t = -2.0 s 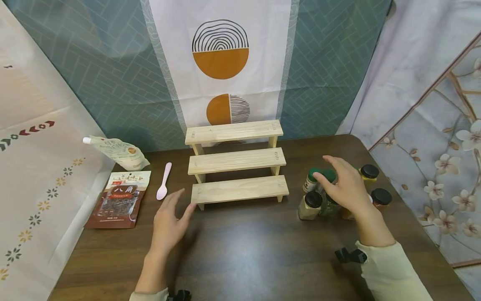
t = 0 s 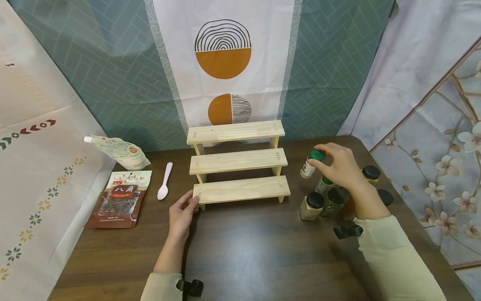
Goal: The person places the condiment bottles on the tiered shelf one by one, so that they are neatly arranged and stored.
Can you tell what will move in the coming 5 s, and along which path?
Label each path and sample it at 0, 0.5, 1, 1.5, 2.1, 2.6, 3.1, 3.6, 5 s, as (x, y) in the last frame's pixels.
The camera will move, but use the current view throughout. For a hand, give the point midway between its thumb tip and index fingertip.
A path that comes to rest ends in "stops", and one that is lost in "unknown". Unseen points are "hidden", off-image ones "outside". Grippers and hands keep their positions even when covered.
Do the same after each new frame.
green-capped spice shaker with beige powder and picture label: (311, 164) (300, 149) (282, 134) (262, 131) (243, 122) (229, 121) (216, 119) (200, 121) (200, 121)
right hand: (310, 156) (298, 141) (280, 124) (258, 120) (239, 112) (224, 110) (209, 106) (193, 109) (245, 128)

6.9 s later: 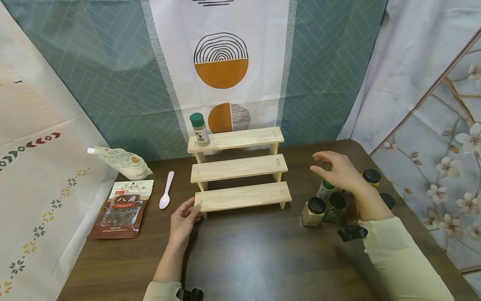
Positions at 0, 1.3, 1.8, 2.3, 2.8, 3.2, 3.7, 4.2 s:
green-capped spice shaker with off-white powder: (325, 191) (324, 187) (321, 176) (311, 159) (299, 146) (285, 139) (271, 133) (256, 130)
right hand: (311, 162) (323, 181) (320, 168) (310, 151) (299, 137) (283, 129) (267, 121) (250, 119)

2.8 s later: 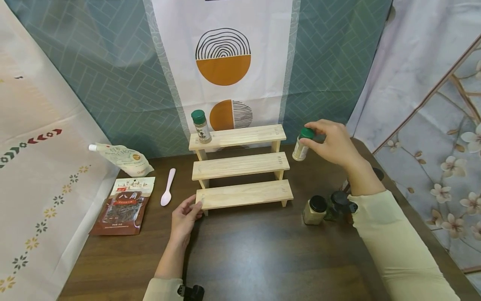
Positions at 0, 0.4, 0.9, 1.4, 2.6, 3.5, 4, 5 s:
green-capped spice shaker with off-white powder: (302, 145) (287, 137) (273, 131) (258, 128) (235, 122) stops
right hand: (302, 135) (285, 127) (270, 119) (252, 117) (228, 111) (233, 110) (252, 121) (293, 140)

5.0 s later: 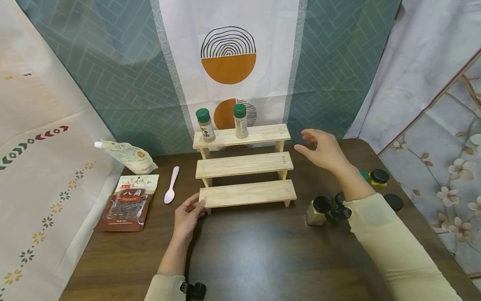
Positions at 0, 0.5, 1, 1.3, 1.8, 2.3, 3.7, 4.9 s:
green-capped spice shaker with red powder: (362, 177) (362, 177) (362, 177) (362, 177) (362, 177) (357, 182) (330, 156) (296, 121)
right hand: (297, 140) (314, 146) (333, 152) (342, 157) (350, 165) (351, 173) (329, 147) (295, 108)

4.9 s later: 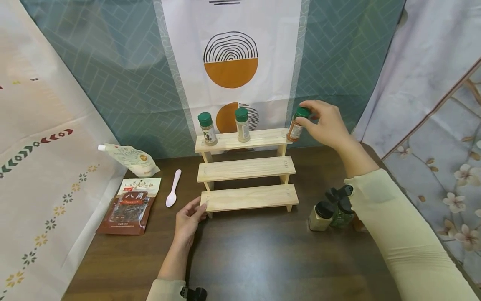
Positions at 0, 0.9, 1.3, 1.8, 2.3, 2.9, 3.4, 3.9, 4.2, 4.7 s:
green-capped spice shaker with red powder: (298, 125) (276, 122) stops
right hand: (297, 112) (271, 110) (275, 109) (296, 119) (307, 139) (327, 154) (348, 166) (364, 171) (371, 176) (377, 180)

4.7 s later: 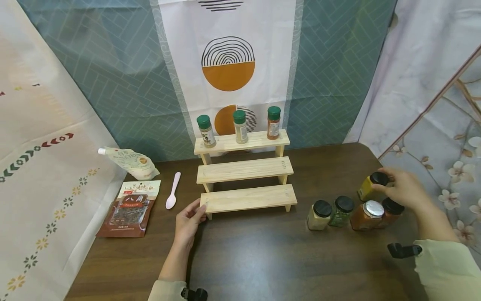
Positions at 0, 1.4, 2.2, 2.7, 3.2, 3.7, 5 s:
black-lidded glass jar of yellow powder: (372, 186) (341, 165) (318, 157) (294, 156) (276, 158) (258, 159) (214, 159)
right hand: (373, 178) (342, 156) (315, 148) (292, 147) (272, 150) (252, 150) (206, 149)

